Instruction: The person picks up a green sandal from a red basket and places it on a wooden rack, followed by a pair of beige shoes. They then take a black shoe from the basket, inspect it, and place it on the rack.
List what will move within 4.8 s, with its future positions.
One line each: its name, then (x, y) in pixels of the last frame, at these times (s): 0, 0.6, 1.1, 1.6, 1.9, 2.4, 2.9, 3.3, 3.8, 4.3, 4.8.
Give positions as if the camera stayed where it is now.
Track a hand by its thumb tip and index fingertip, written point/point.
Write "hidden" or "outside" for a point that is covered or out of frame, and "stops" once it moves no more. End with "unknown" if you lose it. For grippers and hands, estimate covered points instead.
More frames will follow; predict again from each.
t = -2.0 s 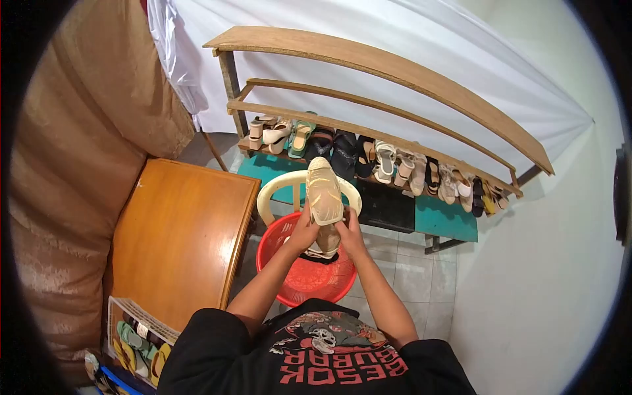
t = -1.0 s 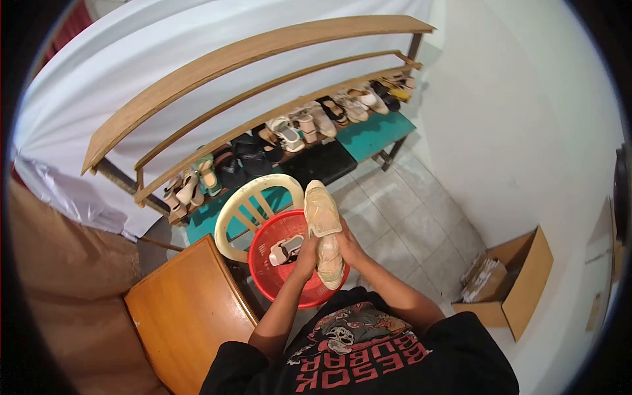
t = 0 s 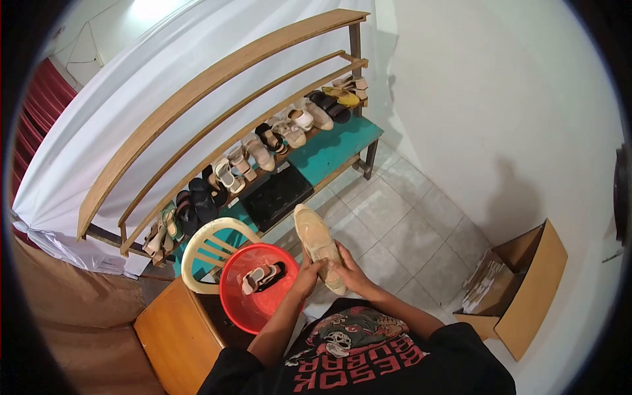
pair of beige flat shoes: (319, 245) (361, 199) (377, 148) (359, 92) (359, 72) (359, 55) stops
left hand: (323, 261)/(313, 239) (370, 215)/(349, 196) (386, 163)/(367, 146) (361, 95)/(350, 91) (365, 73)/(352, 69) (363, 54)/(347, 51) (350, 51)/(335, 50) (349, 47)/(340, 48) (348, 51)/(341, 52) (351, 50)/(339, 48) (354, 54)/(342, 53)
right hand: (330, 263)/(335, 240) (374, 218)/(376, 199) (387, 159)/(391, 151) (366, 109)/(376, 90) (372, 89)/(375, 67) (377, 62)/(374, 47) (364, 54)/(360, 43) (360, 50)/(358, 42) (360, 53)/(358, 45) (363, 51)/(363, 43) (365, 54)/(366, 43)

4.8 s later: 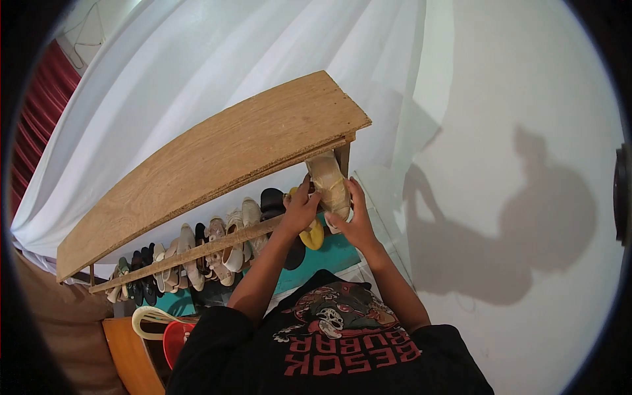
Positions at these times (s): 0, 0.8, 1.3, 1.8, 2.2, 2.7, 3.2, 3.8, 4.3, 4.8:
left hand: (321, 194)/(307, 176) (319, 248)/(311, 226) (300, 325)/(299, 316) (243, 385)/(238, 378) outside outside (183, 384)/(184, 381) (182, 365)/(187, 362) (187, 347)/(195, 346) (189, 346)/(197, 345)
right hand: (333, 211)/(349, 180) (352, 248)/(365, 219) (315, 331)/(305, 318) (254, 379)/(244, 373) outside (207, 383)/(205, 382) (187, 367)/(188, 365) (194, 352)/(198, 348) (187, 344)/(192, 336) (188, 346)/(193, 344)

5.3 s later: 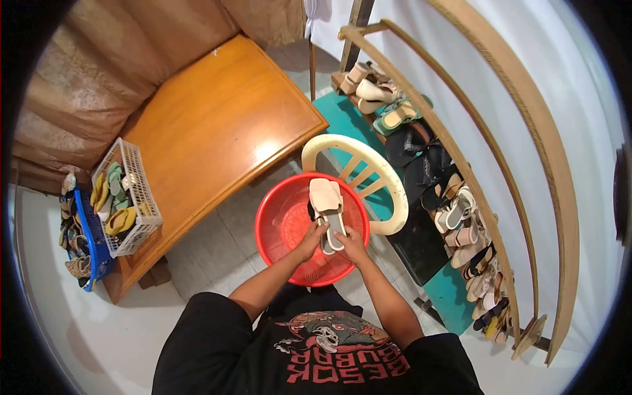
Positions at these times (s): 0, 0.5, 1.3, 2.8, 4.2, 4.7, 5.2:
pair of pale pink slingback heels: (328, 212) (322, 215) (326, 254) (431, 367) (521, 357) (535, 345) (534, 339)
left hand: (327, 223)/(327, 222) (330, 239)/(323, 228) (316, 273)/(321, 265) (419, 384)/(423, 362) (512, 367)/(520, 347) (535, 352)/(539, 332) (540, 341)/(539, 325)
right hand: (335, 233)/(333, 232) (341, 241)/(337, 247) (333, 292)/(324, 288) (412, 393)/(420, 381) (506, 385)/(511, 374) (530, 364)/(531, 357) (529, 352)/(531, 346)

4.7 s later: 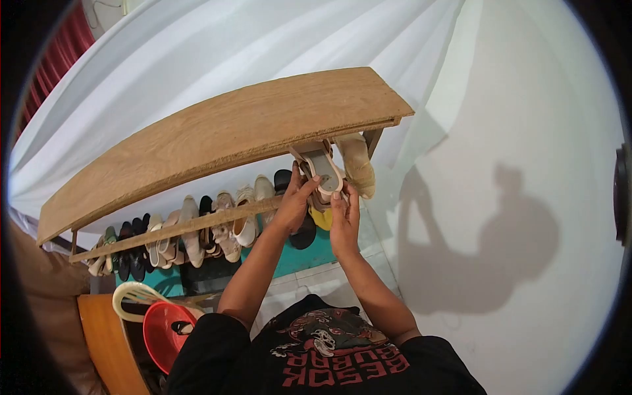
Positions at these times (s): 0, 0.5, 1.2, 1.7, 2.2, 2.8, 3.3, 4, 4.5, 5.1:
pair of pale pink slingback heels: (319, 171) (330, 163) (333, 163) (333, 164) (333, 165) (334, 165) (332, 166) stops
left hand: (319, 176)/(303, 160) (320, 156)/(311, 150) (322, 150)/(323, 149) (320, 147)/(331, 155) (320, 147)/(335, 154) (325, 150)/(337, 155) (303, 145)/(315, 151) (298, 146)/(307, 150) (294, 185)/(292, 179) (298, 329)/(297, 322)
right hand: (339, 192)/(341, 179) (337, 181)/(343, 168) (342, 188)/(347, 164) (340, 187)/(347, 163) (334, 185)/(346, 165) (338, 186)/(349, 168) (341, 191)/(349, 172) (352, 201)/(369, 181) (343, 243)/(347, 223) (315, 326)/(304, 314)

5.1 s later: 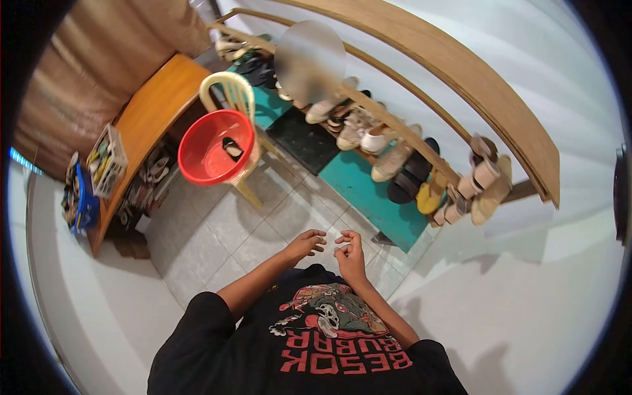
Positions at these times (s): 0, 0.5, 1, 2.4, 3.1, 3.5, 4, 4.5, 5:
pair of black flat shoes: (233, 149) (233, 149) (233, 149) (233, 149) (231, 148) (232, 157) (208, 133) (182, 108) (177, 115)
left hand: (323, 239)/(326, 234) (224, 229)/(232, 225) (179, 219)/(186, 215) (196, 152)/(199, 156) (225, 152)/(228, 157) (230, 156)/(232, 161) (201, 128)/(203, 134) (177, 96)/(183, 97) (171, 91)/(180, 87)
right hand: (337, 250)/(344, 234) (240, 234)/(240, 218) (205, 223)/(203, 217) (220, 164)/(222, 162) (232, 152)/(239, 143) (230, 158)/(238, 150) (207, 132)/(213, 128) (176, 111)/(186, 102) (175, 124)/(182, 116)

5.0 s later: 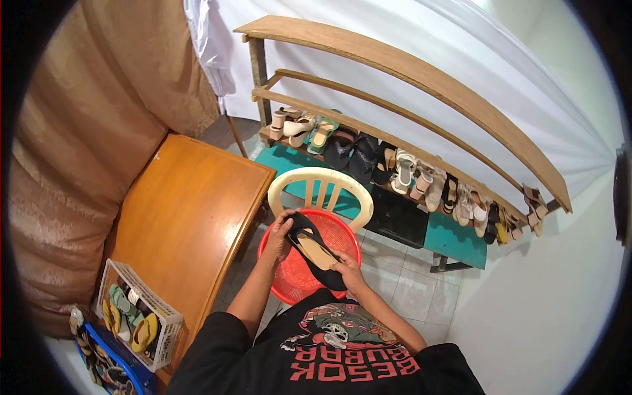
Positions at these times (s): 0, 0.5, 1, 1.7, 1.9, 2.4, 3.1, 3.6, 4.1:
pair of black flat shoes: (315, 252) (314, 249) (342, 266) (447, 296) (464, 296) (485, 263) (521, 211) (530, 204) (531, 203)
left hand: (290, 218)/(292, 207) (289, 215)/(285, 199) (330, 230)/(334, 222) (448, 311)/(444, 294) (463, 313)/(462, 291) (484, 275)/(484, 256) (518, 219)/(520, 203) (528, 209)/(527, 196) (532, 204)/(528, 194)
right hand: (332, 266)/(327, 251) (334, 264)/(332, 251) (360, 278)/(358, 271) (455, 311)/(455, 307) (467, 315)/(471, 306) (484, 293)/(492, 279) (521, 237)/(525, 229) (534, 224)/(535, 216) (540, 217)/(538, 209)

